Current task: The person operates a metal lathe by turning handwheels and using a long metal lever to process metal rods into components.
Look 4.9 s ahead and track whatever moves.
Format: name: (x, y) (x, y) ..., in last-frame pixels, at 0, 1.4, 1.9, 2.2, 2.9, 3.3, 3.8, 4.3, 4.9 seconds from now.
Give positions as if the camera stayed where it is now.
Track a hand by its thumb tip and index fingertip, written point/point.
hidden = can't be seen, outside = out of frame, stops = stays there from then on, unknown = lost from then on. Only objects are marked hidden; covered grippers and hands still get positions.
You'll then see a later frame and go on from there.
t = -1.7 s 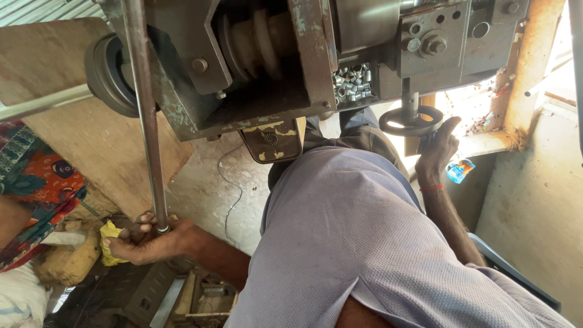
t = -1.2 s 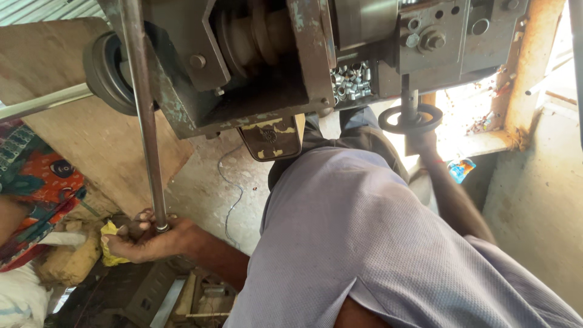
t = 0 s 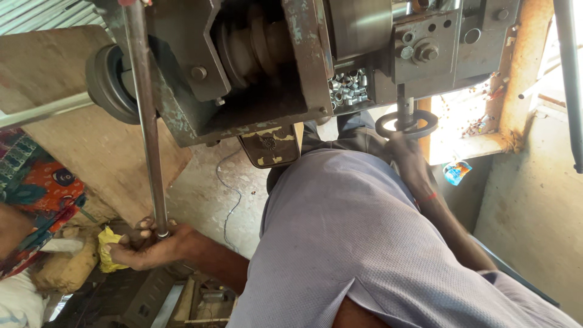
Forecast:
left hand: (106, 251)/(127, 238) (125, 244)/(127, 236) (105, 250)/(124, 239) stops
right hand: (391, 134)/(391, 132) (387, 125)/(396, 110) (408, 129)/(401, 122) (393, 138)/(388, 141) (450, 123)/(420, 143) (399, 126)/(391, 132) (387, 137)/(383, 137) (392, 137)/(385, 134) (440, 125)/(412, 131)

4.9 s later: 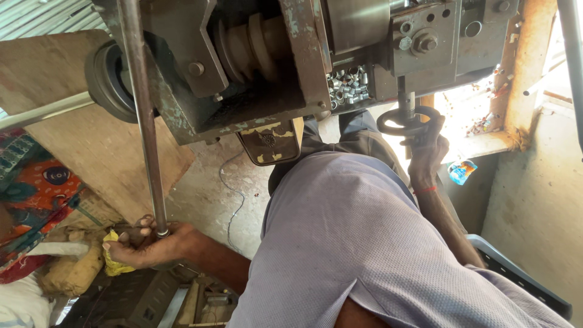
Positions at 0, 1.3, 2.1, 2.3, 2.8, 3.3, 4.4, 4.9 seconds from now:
left hand: (107, 248)/(125, 239) (143, 234)/(125, 237) (105, 249)/(124, 240) stops
right hand: (443, 122)/(415, 128) (393, 119)/(393, 115) (426, 122)/(404, 135) (445, 121)/(416, 130) (409, 124)/(400, 131) (394, 137)/(391, 136) (440, 122)/(415, 125) (441, 122)/(418, 141)

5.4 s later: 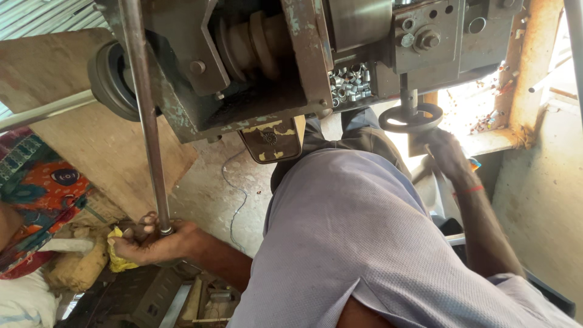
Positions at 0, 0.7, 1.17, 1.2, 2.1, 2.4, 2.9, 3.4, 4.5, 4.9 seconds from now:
right hand: (412, 131)/(404, 132) (406, 127)/(404, 120) (428, 122)/(415, 121) (433, 121)/(417, 119) (404, 119)/(402, 115) (391, 132)/(389, 130) (397, 129)/(392, 123) (429, 121)/(406, 131) (418, 129)/(411, 129) (396, 118)/(402, 114)

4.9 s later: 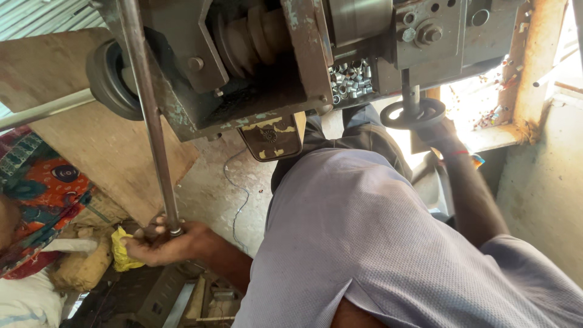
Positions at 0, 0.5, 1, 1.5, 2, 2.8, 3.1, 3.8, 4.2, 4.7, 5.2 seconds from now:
left hand: (122, 246)/(137, 231) (113, 244)/(130, 234) (112, 245)/(130, 236) (113, 243)/(132, 232) (119, 246)/(125, 233) (111, 244)/(129, 234) (111, 244)/(130, 235) (113, 245)/(130, 234) (115, 245)/(131, 233) (137, 230)/(127, 238) (112, 245)/(129, 235)
right hand: (398, 115)/(404, 110) (395, 122)/(395, 120) (455, 111)/(419, 124) (438, 114)/(415, 133) (405, 135)/(395, 132) (407, 116)/(403, 108) (442, 115)/(414, 117) (430, 117)/(413, 117) (423, 121)/(417, 127) (392, 119)/(394, 112) (395, 121)/(393, 116)

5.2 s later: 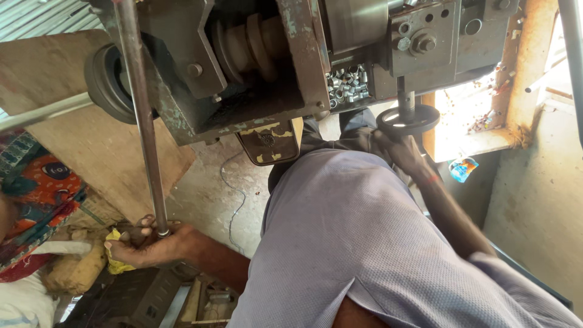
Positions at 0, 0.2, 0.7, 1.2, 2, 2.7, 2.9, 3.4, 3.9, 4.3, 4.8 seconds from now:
left hand: (108, 248)/(125, 238) (107, 247)/(127, 238) (107, 248)/(125, 238) (109, 248)/(126, 238) (107, 247)/(125, 236) (105, 249)/(126, 239) (106, 248)/(127, 236) (115, 251)/(123, 236) (123, 252)/(134, 235) (108, 248)/(126, 238) (107, 246)/(128, 236)
right hand: (391, 125)/(389, 120) (423, 122)/(407, 121) (456, 116)/(424, 137) (404, 120)/(400, 118) (395, 129)/(390, 128) (453, 114)/(419, 133) (456, 118)/(425, 140) (411, 119)/(409, 121) (392, 117)/(393, 115) (413, 123)/(404, 116) (446, 120)/(417, 116)

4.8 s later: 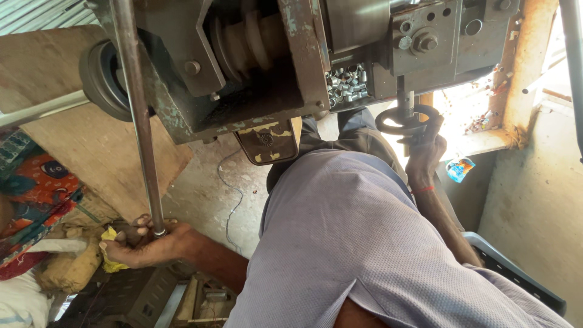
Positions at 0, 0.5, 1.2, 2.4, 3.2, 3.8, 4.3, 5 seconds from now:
left hand: (103, 245)/(124, 235) (103, 247)/(123, 236) (128, 245)/(119, 234) (101, 248)/(123, 239) (105, 247)/(123, 236) (102, 248)/(122, 236) (101, 246)/(122, 236) (105, 247)/(122, 234)
right hand: (444, 120)/(416, 116) (422, 121)/(406, 135) (387, 121)/(389, 111) (446, 117)/(414, 124) (415, 132)/(401, 128) (386, 133)/(385, 127) (414, 122)/(397, 125) (415, 122)/(399, 133)

